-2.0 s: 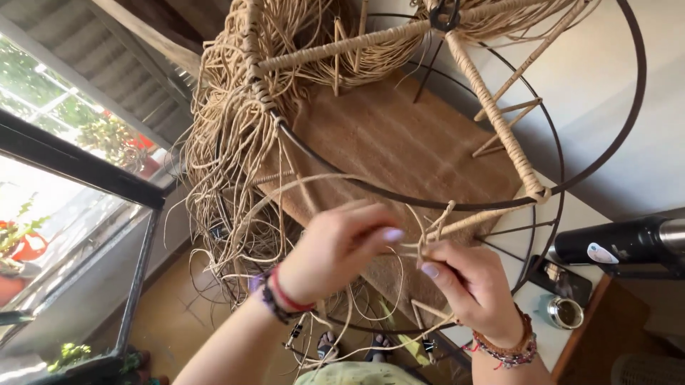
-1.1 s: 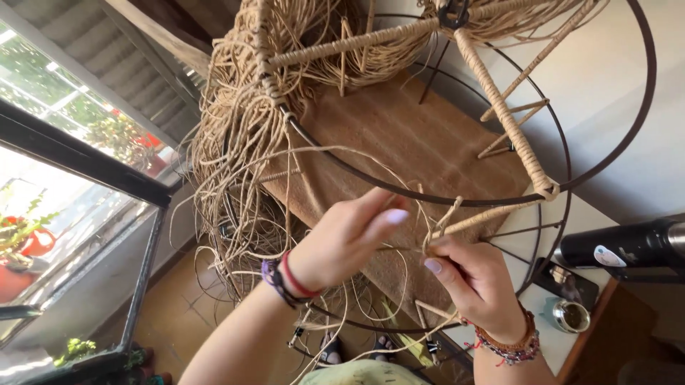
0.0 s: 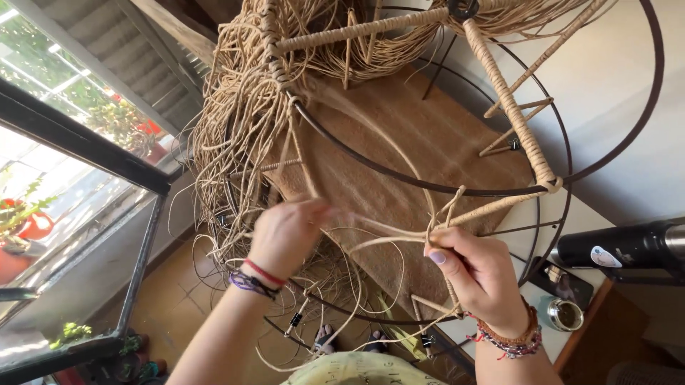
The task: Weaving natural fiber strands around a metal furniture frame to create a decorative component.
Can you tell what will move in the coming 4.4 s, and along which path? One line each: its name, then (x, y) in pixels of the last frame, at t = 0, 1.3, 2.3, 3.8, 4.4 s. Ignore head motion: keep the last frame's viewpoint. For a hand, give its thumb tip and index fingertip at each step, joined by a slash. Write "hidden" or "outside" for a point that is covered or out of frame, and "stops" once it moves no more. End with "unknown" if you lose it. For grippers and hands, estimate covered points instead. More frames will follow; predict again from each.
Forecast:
tan fiber strand: (412, 235) (420, 237) (392, 229) (408, 194) (388, 214)
left hand: (330, 206)/(335, 208) (403, 238)/(404, 239) (327, 225)/(357, 258) (287, 74)/(296, 142) (313, 271)/(331, 286)
right hand: (432, 253)/(427, 254) (425, 254)/(423, 262) (404, 259)/(408, 246) (444, 235)/(438, 219) (407, 252)/(383, 233)

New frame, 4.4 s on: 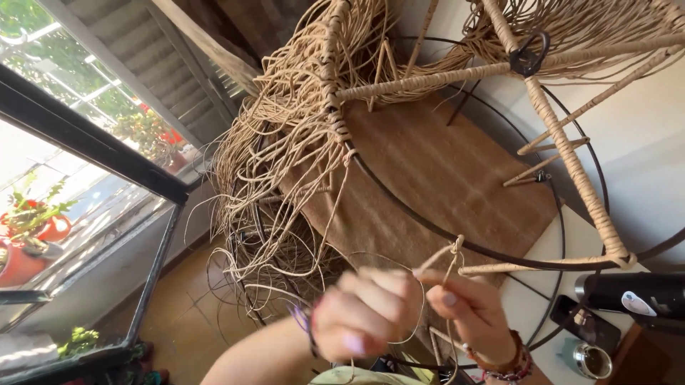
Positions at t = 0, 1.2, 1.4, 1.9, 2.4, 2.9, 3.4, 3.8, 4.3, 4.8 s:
tan fiber strand: (433, 262) (389, 262) (362, 254) (359, 257) (348, 249) (336, 238) hidden hidden hidden hidden
bunch of tan fiber strands: (289, 187) (289, 187) (289, 187) (289, 187) (289, 187) (298, 216) (299, 235) (290, 259) (250, 261) (259, 262)
left hand: (375, 337)/(382, 345) (378, 181)/(427, 182) (349, 156)/(394, 156) (342, 284)/(345, 310) (236, 261)/(227, 250) (316, 273)/(244, 213) (313, 274)/(270, 234) (292, 291)/(302, 292) (253, 292)/(248, 302) (260, 303)/(252, 320)
right hand: (443, 296)/(418, 272) (391, 314)/(383, 277) (374, 319)/(364, 281) (338, 296)/(326, 274) (335, 292)/(332, 261) (299, 276)/(337, 213) (272, 262)/(272, 260) (281, 299)/(296, 262) (224, 348)/(229, 330) (313, 342)/(314, 336)

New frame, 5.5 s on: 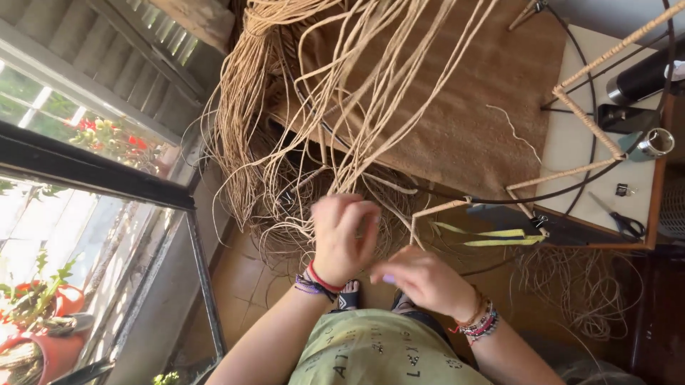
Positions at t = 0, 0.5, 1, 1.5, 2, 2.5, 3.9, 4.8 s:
bunch of tan fiber strands: (359, 155) (370, 142) hidden hidden hidden hidden hidden hidden
left hand: (375, 218)/(378, 210) (428, 225)/(438, 217) (642, 282)/(661, 281) outside (647, 276)/(652, 276) (561, 248)/(562, 239) outside outside
right hand: (387, 275)/(366, 269) (439, 256)/(433, 227) (660, 303)/(684, 274) outside outside (615, 268)/(624, 259) outside outside

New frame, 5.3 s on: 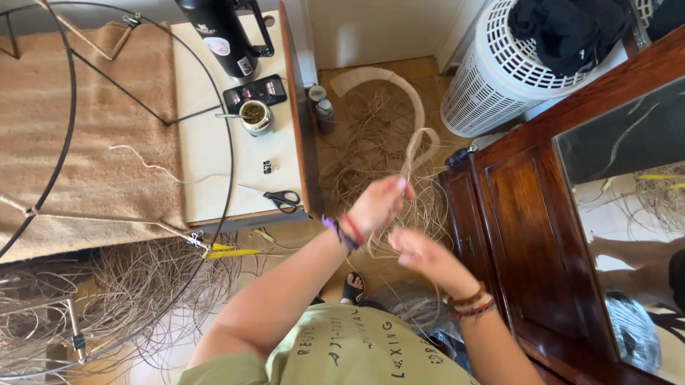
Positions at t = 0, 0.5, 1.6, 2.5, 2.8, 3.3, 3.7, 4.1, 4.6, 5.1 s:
long tan fiber strand: (405, 180) (424, 204) (402, 194) (457, 211) (419, 234) (388, 233) (363, 207) (340, 248) (336, 254) (364, 244)
left hand: (401, 180)/(413, 192) (429, 212)/(440, 201) (389, 168)/(402, 182) (422, 254)/(423, 252) (372, 170)/(395, 162) (307, 205)/(322, 208) (347, 246)/(355, 239) (306, 228)/(278, 177) (259, 208)/(270, 218) (227, 193)/(222, 179)
right hand: (395, 257)/(389, 234) (426, 211)/(411, 220) (428, 230)/(409, 231) (467, 199)/(431, 191) (431, 249)/(432, 269) (438, 243)/(414, 245) (366, 205)/(363, 224) (353, 247)/(347, 261) (372, 241)/(360, 251) (382, 244)/(391, 262)

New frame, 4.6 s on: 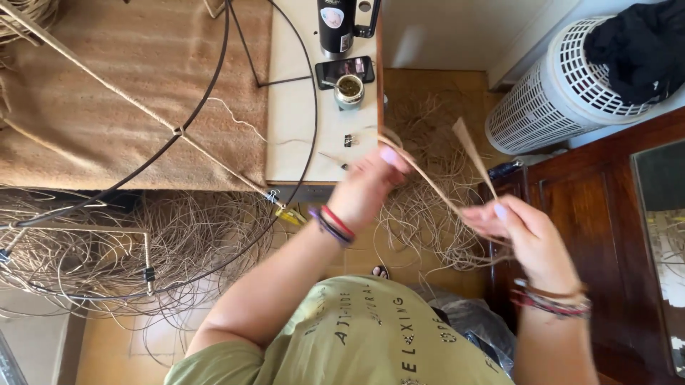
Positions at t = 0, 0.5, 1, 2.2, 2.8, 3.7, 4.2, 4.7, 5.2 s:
long tan fiber strand: (460, 214) (456, 219) (459, 208) (447, 191) (417, 210) (405, 191) (419, 185) stops
left hand: (394, 160)/(406, 171) (343, 149)/(334, 137) (392, 162)/(366, 149) (443, 202)/(435, 202) (376, 199)/(372, 216) (333, 197)/(341, 207) (318, 199)/(323, 212) (330, 198)/(328, 217) (343, 196)/(340, 201)
right hand: (494, 209)/(475, 218) (477, 221)/(483, 240) (473, 199)/(465, 209) (454, 185)/(442, 189) (435, 201)/(432, 210) (435, 178)/(426, 182) (454, 170)/(444, 174) (453, 172)/(446, 185) (449, 168)/(439, 182)

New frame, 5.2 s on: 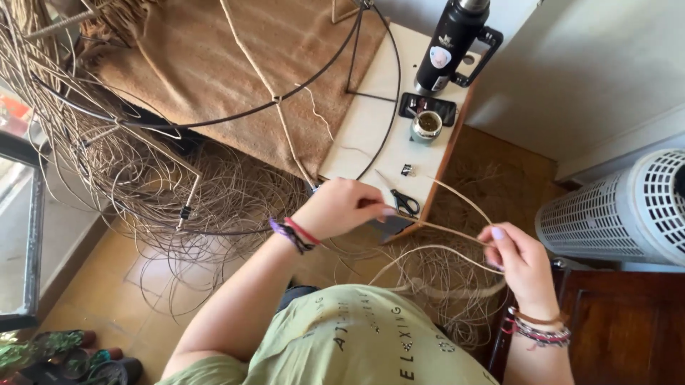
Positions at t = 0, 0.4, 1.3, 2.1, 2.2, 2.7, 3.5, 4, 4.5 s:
long tan fiber strand: (460, 235) (456, 236) (432, 235) (428, 236) (430, 234) (423, 242) (405, 242) (380, 224) (373, 218)
left hand: (388, 212)/(382, 216) (391, 207)/(390, 205) (394, 192)/(400, 192) (389, 186)/(392, 192) (382, 182)/(384, 187) (419, 238)/(424, 209) (409, 258)/(408, 201) (333, 236)/(314, 195) (270, 230)/(267, 234)
right hand: (496, 230)/(480, 240) (487, 229)/(470, 239) (448, 246)/(431, 249) (445, 245)/(427, 244) (449, 244)/(435, 241) (425, 237)/(425, 246) (401, 236)/(402, 242) (430, 225)/(425, 227) (458, 223)/(450, 229)

